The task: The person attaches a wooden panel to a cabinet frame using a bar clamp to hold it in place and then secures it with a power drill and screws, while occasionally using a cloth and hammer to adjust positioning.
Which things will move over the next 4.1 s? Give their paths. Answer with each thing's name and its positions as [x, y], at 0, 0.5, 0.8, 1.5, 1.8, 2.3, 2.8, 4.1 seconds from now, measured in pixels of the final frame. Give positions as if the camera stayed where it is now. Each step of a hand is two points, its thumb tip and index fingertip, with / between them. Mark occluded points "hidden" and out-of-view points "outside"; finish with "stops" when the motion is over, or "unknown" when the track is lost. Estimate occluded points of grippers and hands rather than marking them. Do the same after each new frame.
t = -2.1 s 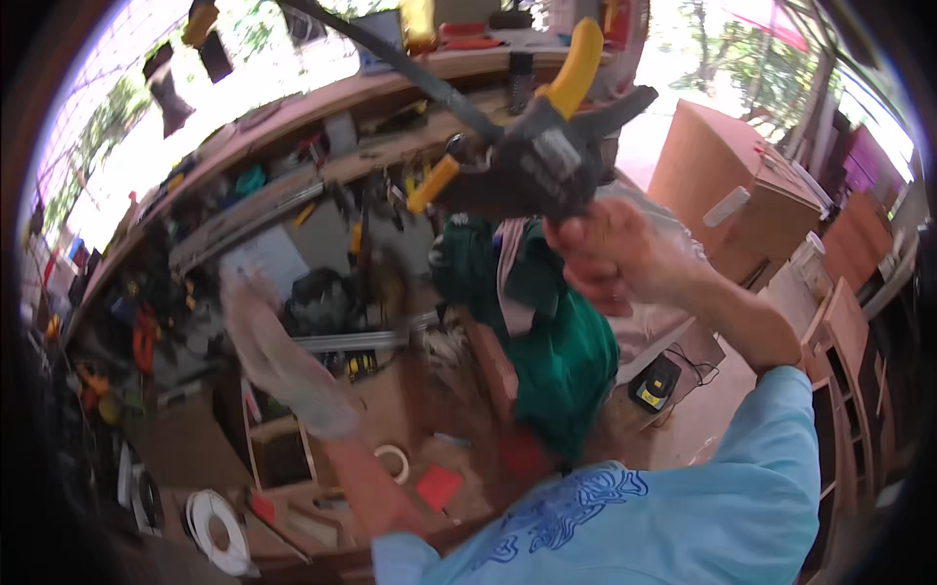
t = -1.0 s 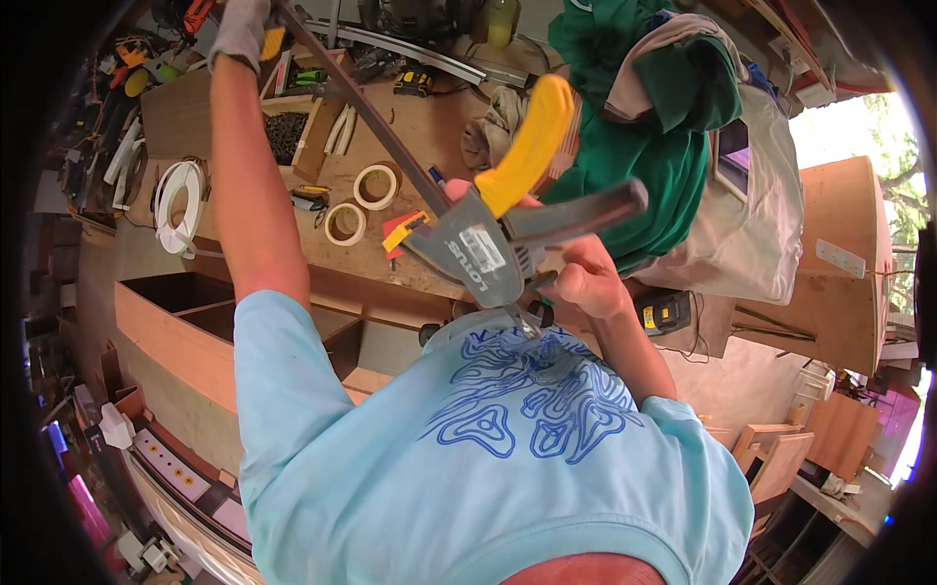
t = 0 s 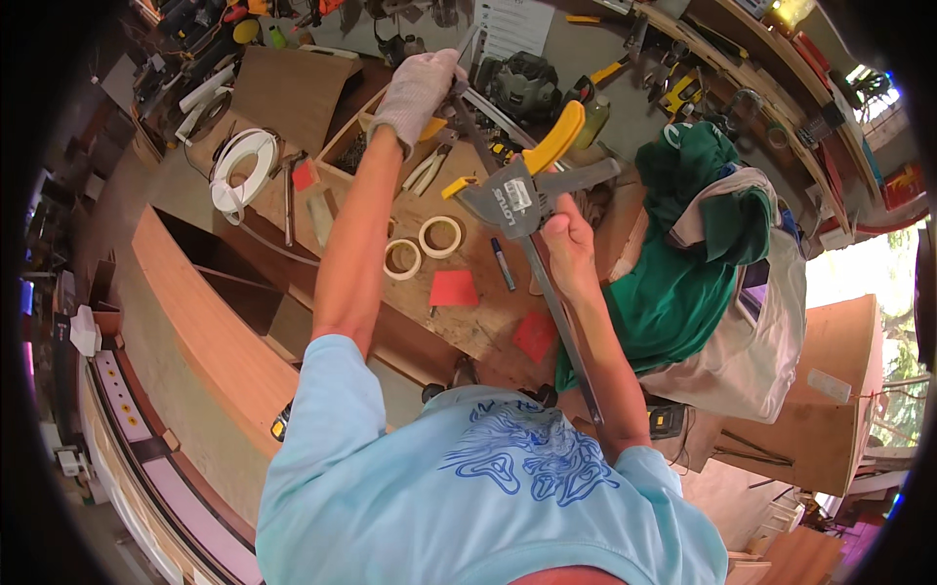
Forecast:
grey and yellow bar clamp: [509, 199] [470, 187] [462, 206] [459, 189] [501, 192] [756, 341] [712, 584] outside
left hand: [456, 54]/[463, 80] [469, 63]/[447, 71] [469, 82]/[447, 96] [455, 72]/[437, 100] [527, 59]/[505, 86] [904, 223]/[878, 117] [790, 496]/[805, 467] [678, 469]/[676, 452]
right hand: [560, 214]/[539, 168] [541, 203]/[522, 136] [511, 198]/[505, 167] [521, 215]/[534, 147] [530, 236]/[565, 190] [720, 366]/[762, 365] [704, 578]/outside outside

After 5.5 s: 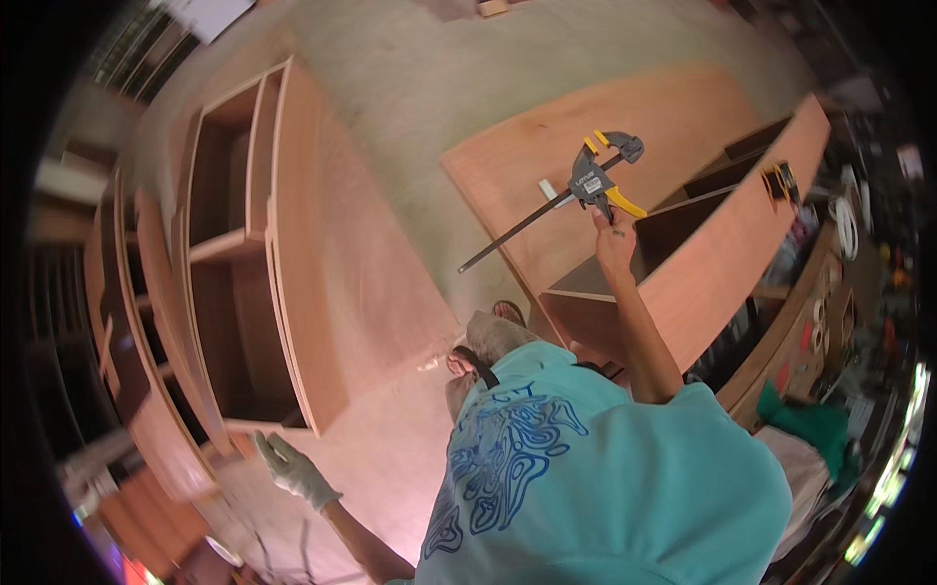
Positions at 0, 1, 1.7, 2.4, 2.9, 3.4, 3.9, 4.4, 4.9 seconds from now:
grey and yellow bar clamp: [589, 183] [692, 127] [785, 128] [802, 141] [809, 128] stops
left hand: [274, 440]/[260, 434] [437, 97]/[429, 96] outside [649, 13]/[645, 15] [721, 1]/outside [797, 94]/[799, 101] [796, 101]/[801, 108] [802, 115]/[811, 121] [800, 105]/[810, 119]
right hand: [598, 209]/[603, 209] [678, 138]/[680, 150] [775, 124]/[767, 127] [797, 137]/[792, 134] [799, 123]/[795, 123] [802, 152]/[797, 155] [799, 137]/[796, 140] [803, 114]/[800, 116] [775, 80]/[772, 82]

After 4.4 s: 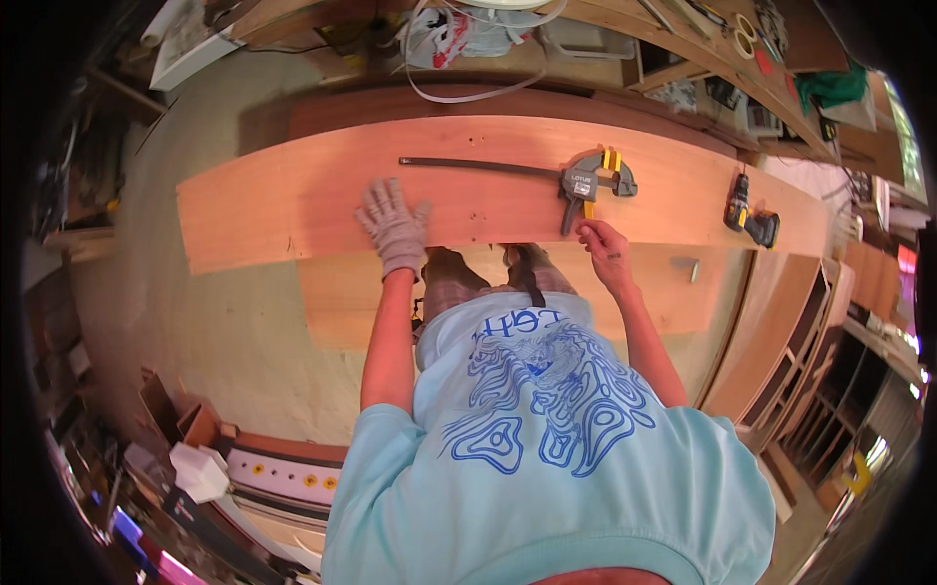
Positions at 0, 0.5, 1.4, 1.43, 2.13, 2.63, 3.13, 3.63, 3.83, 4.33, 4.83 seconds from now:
left hand: [428, 204]/[393, 178] [422, 227]/[409, 186] [445, 262]/[465, 236] [442, 271]/[458, 246] [423, 313]/[425, 299] [321, 330]/[324, 326] [329, 319]/[332, 300] [345, 251]/[342, 223] [373, 253]/[367, 226] [376, 223]/[363, 194] [394, 195]/[378, 158]
right hand: [584, 229]/[580, 225] [540, 306]/[541, 301] [488, 424]/[484, 420] [487, 424]/[484, 419] [506, 412]/[504, 406] [435, 407]/[432, 402] [451, 406]/[450, 402] [454, 409]/[451, 406] [477, 414]/[475, 409] [584, 336]/[582, 333] [484, 243]/[511, 219]

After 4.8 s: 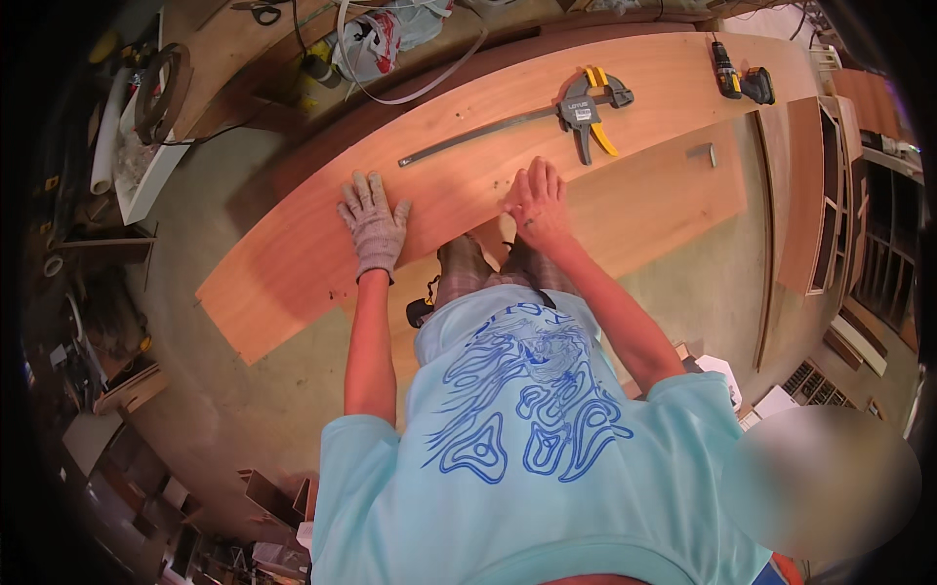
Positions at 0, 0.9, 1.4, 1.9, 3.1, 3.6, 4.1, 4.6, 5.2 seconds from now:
left hand: [407, 200]/[374, 173] [410, 121]/[395, 114] [410, 125]/[402, 114] [417, 123]/[405, 112] [460, 125]/[467, 94] [468, 124]/[467, 106] [462, 131]/[433, 122] [467, 124]/[437, 114] [469, 117]/[455, 99]
right hand: [514, 206]/[529, 171] [548, 72]/[549, 55] [540, 79]/[545, 56] [541, 73]/[547, 53] [543, 80]/[549, 61] [540, 80]/[544, 61] [539, 79]/[544, 60] [544, 78]/[546, 57] [547, 75]/[549, 55]

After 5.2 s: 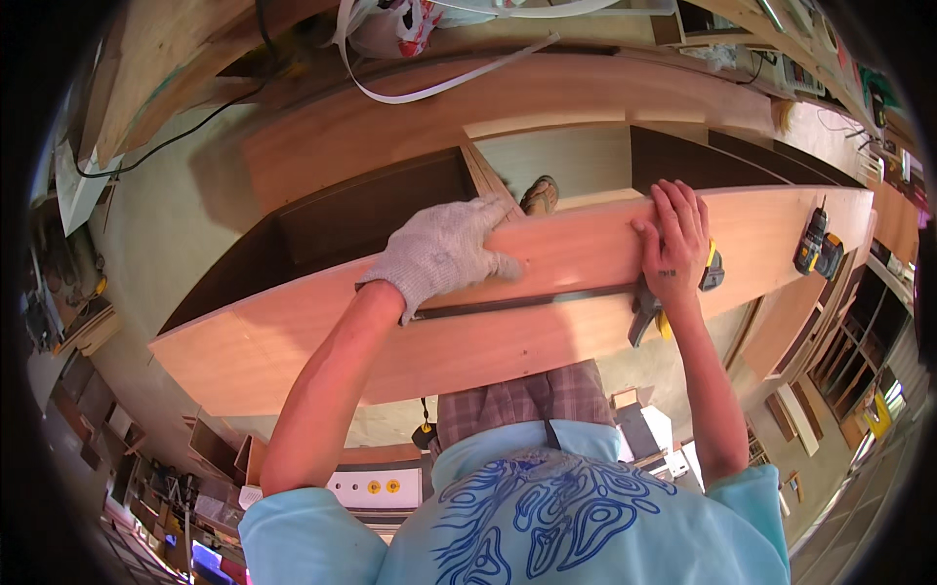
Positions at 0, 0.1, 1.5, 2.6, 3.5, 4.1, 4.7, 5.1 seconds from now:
grey and yellow bar clamp: [641, 292] [641, 292] [556, 125] [435, 143] [445, 141] [448, 134] [441, 146] [440, 136]
left hand: [517, 268]/[501, 203] [517, 269]/[506, 202] [352, 160]/[370, 136] [458, 89]/[397, 113] [435, 77]/[408, 100] [432, 75]/[416, 94] [446, 85]/[424, 104] [417, 74]/[415, 103]
right hand: [643, 219]/[661, 189] [644, 219]/[661, 191] [634, 126]/[631, 127] [488, 149]/[503, 134] [481, 144]/[480, 124] [468, 148]/[470, 135] [478, 151]/[478, 141] [488, 146]/[486, 134]

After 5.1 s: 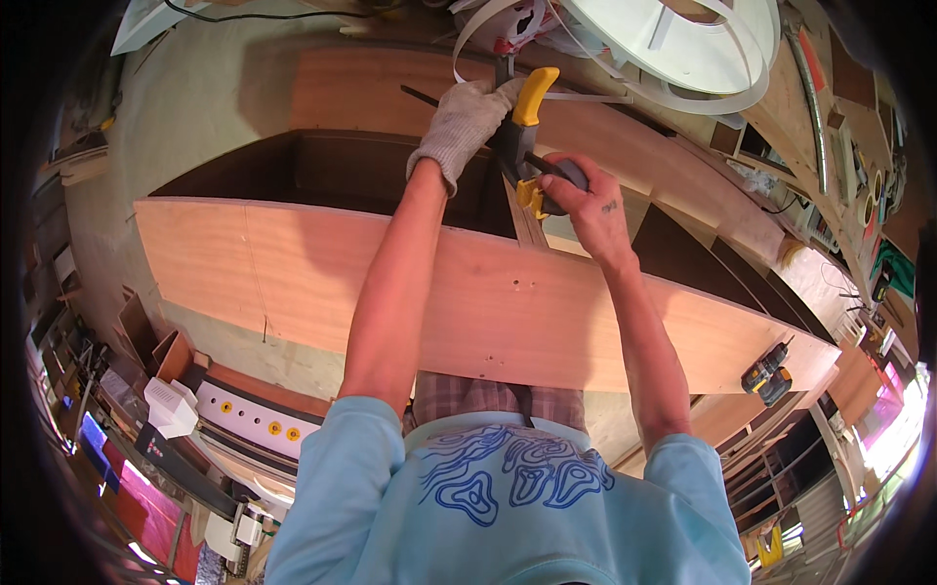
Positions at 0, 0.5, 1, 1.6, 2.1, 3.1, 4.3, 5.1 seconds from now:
grey and yellow bar clamp: [512, 149] [504, 158] [539, 181] [533, 212] [507, 173] [484, 197] [475, 205] [483, 194]
left hand: [517, 87]/[499, 108] [506, 89]/[487, 105] [472, 19]/[555, 47] [505, 21]/[536, 89] [529, 13]/[512, 70] [496, 56]/[485, 108] [506, 85]/[525, 125] [524, 78]/[518, 122]
right hand: [549, 179]/[548, 166] [551, 170]/[549, 163] [637, 202]/[609, 193] [638, 230]/[605, 226] [627, 214]/[608, 203] [571, 214]/[552, 221] [524, 234]/[518, 224] [557, 220]/[542, 221]

